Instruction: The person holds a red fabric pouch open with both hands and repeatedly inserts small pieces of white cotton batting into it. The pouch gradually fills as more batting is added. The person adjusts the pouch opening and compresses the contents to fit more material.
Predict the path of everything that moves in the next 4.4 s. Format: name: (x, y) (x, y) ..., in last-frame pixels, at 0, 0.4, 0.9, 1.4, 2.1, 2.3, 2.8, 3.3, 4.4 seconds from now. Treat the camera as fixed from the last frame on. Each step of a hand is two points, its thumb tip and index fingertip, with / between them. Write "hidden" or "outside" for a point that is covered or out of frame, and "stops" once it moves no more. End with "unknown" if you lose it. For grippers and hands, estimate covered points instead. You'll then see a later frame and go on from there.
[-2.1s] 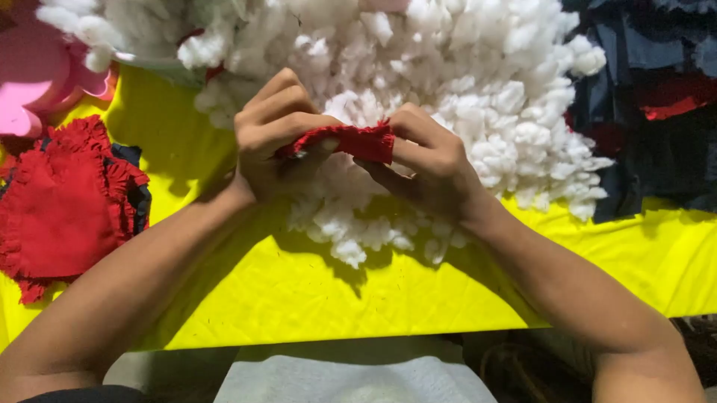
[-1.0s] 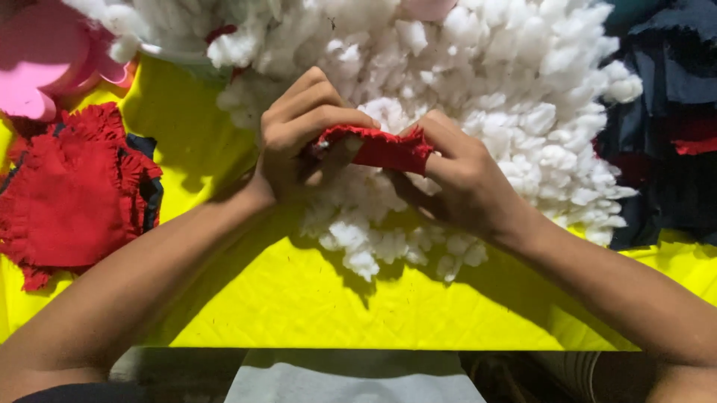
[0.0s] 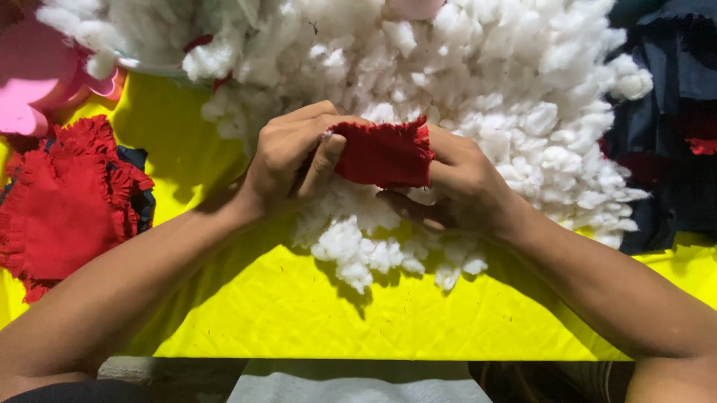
red fringed fabric pouch: (379, 153) (364, 135) (328, 108) (371, 175) (332, 130) (340, 146) (339, 140) (341, 140) (358, 164)
small white cotton tuft: hidden hidden hidden hidden (423, 131) (405, 157) (458, 147) (489, 132) hidden
left hand: (339, 141)/(363, 126) (310, 113)/(329, 143) (268, 91)/(283, 118) (342, 143)/(359, 148) (281, 98)/(325, 99) (290, 104)/(339, 111) (289, 101)/(328, 114) (289, 98)/(327, 118) (316, 146)/(337, 135)
right hand: (383, 190)/(385, 160) (400, 184)/(389, 163) (399, 136)/(400, 131) (391, 154)/(395, 124) (421, 145)/(430, 141) (401, 137)/(408, 142) (452, 143)/(429, 141) (463, 135)/(454, 127) (394, 190)/(403, 176)

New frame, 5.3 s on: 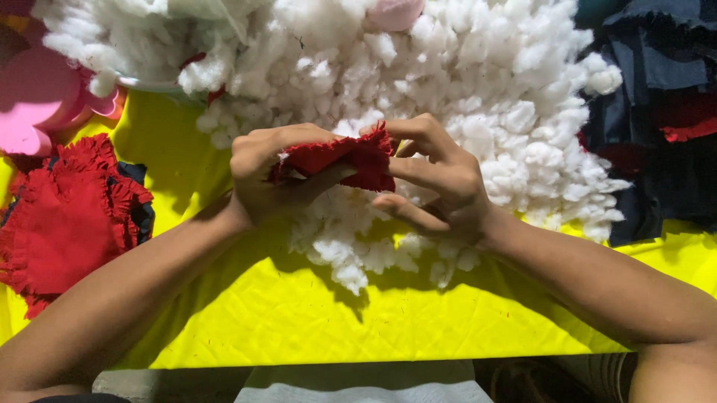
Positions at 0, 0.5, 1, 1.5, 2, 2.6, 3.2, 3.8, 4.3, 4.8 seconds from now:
red fringed fabric pouch: (345, 159) (344, 170) (354, 174) (355, 169) (368, 180) (368, 180) (369, 179) (356, 162) (314, 86) (304, 63)
small white cotton tuft: hidden hidden hidden hidden hidden hidden hidden hidden (375, 156) (360, 161)
left hand: (352, 167)/(334, 143) (351, 177)/(347, 156) (349, 181)/(360, 151) (360, 184)/(355, 153) (343, 188)/(376, 158) (335, 165)/(361, 156) (341, 162)/(360, 156) (346, 161)/(354, 145) (309, 97)/(307, 113) (346, 145)/(263, 58)
right hand: (375, 199)/(376, 167) (379, 181)/(376, 177) (375, 188)/(385, 189) (370, 185)/(393, 179) (371, 186)/(383, 186) (363, 185)/(391, 198) (363, 188)/(383, 194) (374, 178)/(387, 185) (378, 152)/(382, 155) (372, 169)/(363, 155)

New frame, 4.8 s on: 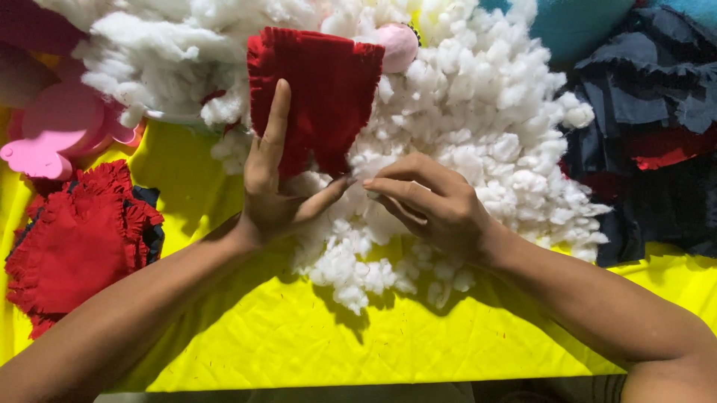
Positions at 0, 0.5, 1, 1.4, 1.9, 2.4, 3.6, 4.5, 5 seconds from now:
red fringed fabric pouch: (314, 101) (334, 115) (370, 169) (376, 180) (378, 172) (383, 174) (372, 169) (354, 224) (354, 216)
small white cotton tuft: (363, 187) (424, 166) (442, 168) (436, 168) (436, 172) (437, 172) (420, 175) (390, 207) (373, 225)
left hand: (349, 173)/(278, 96) (358, 189)/(325, 131) (357, 201)/(364, 190) (367, 208)/(370, 203) (362, 200)/(371, 189) (362, 200)/(374, 191) (355, 195)/(369, 185) (349, 214)/(367, 225) (348, 201)/(359, 212)
right hand: (373, 194)/(366, 181) (438, 169)/(439, 167) (454, 172)/(458, 172) (447, 173)/(452, 173) (444, 182)/(452, 180) (446, 180)/(454, 180) (414, 174)/(428, 176) (382, 223)/(373, 228) (381, 210)/(383, 215)

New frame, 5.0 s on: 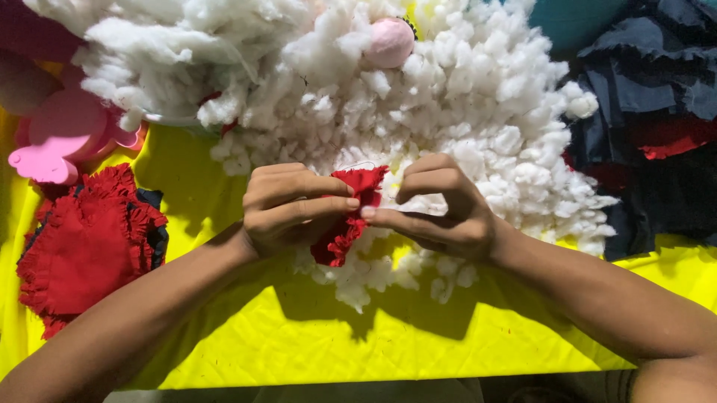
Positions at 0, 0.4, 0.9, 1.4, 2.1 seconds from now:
red fringed fabric pouch: (350, 213) (350, 218) (348, 221) (351, 222) (352, 231)
left hand: (343, 198)/(355, 208) (346, 202)/(361, 213) (350, 204)/(360, 216) (350, 209)/(365, 220) (358, 219)/(366, 226)
right hand: (376, 206)/(378, 212) (383, 219)/(380, 215) (368, 212)/(360, 206) (371, 214)/(369, 222) (380, 245)/(354, 232)

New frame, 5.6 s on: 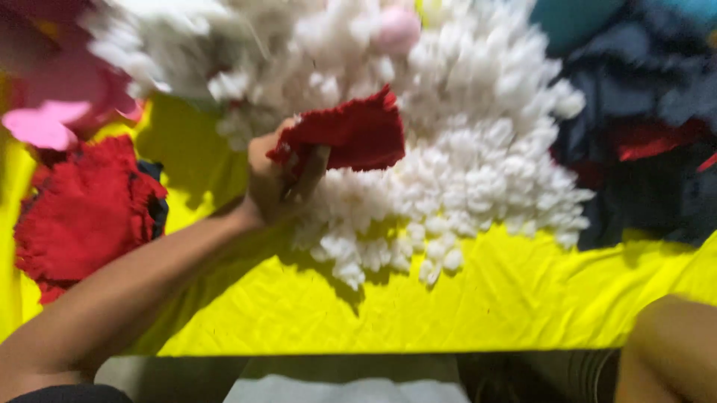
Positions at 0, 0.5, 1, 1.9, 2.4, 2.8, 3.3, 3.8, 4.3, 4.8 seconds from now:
red fringed fabric pouch: (342, 134) (303, 110) (319, 132) (332, 144) (329, 140) (330, 142) (350, 172) (349, 152) (356, 159) (360, 162)
small white cotton tuft: hidden hidden hidden (415, 177) (436, 188) (403, 179) hidden hidden hidden hidden
left hand: (320, 150)/(314, 159) (282, 128)/(315, 150) (302, 142)/(320, 146) (315, 142)/(322, 170) (309, 137)/(324, 163) (315, 148)/(329, 169) (331, 168)/(332, 162) (310, 153)/(323, 165) (322, 161)/(328, 178) (325, 163)/(335, 183)

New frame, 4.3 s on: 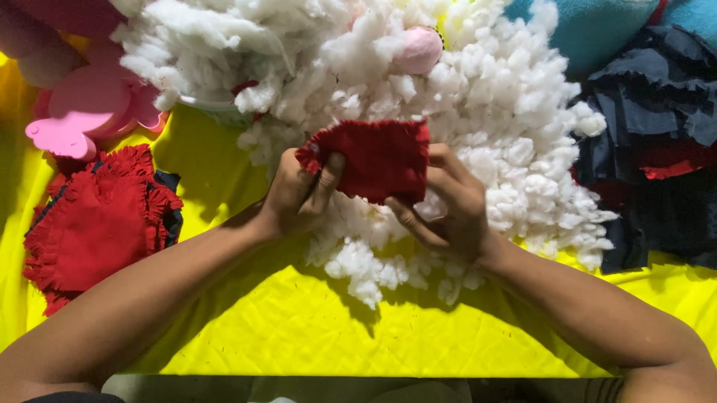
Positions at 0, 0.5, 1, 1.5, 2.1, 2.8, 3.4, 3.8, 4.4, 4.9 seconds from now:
red fringed fabric pouch: (372, 159) (376, 162) (372, 156) (369, 156) (372, 222) (385, 192) (371, 172) (352, 134) (351, 142) (350, 147)
small white cotton tuft: hidden hidden hidden hidden (390, 174) hidden hidden (415, 167) (410, 175) (398, 182)
left hand: (337, 161)/(341, 180) (340, 162)/(349, 184) (332, 153)/(346, 184) (325, 143)/(340, 178) (364, 182)/(351, 206) (360, 162)/(357, 184) (341, 143)/(328, 174) (315, 121)/(323, 132) (338, 140)/(324, 157) (342, 146)/(342, 148)
right hand: (389, 195)/(397, 178) (378, 198)/(390, 192) (371, 195)/(377, 186) (405, 199)/(403, 188) (393, 182)/(400, 170) (389, 187)/(401, 160) (407, 169)/(406, 168) (417, 170)/(416, 161) (397, 172)/(395, 164) (396, 177)/(397, 173)

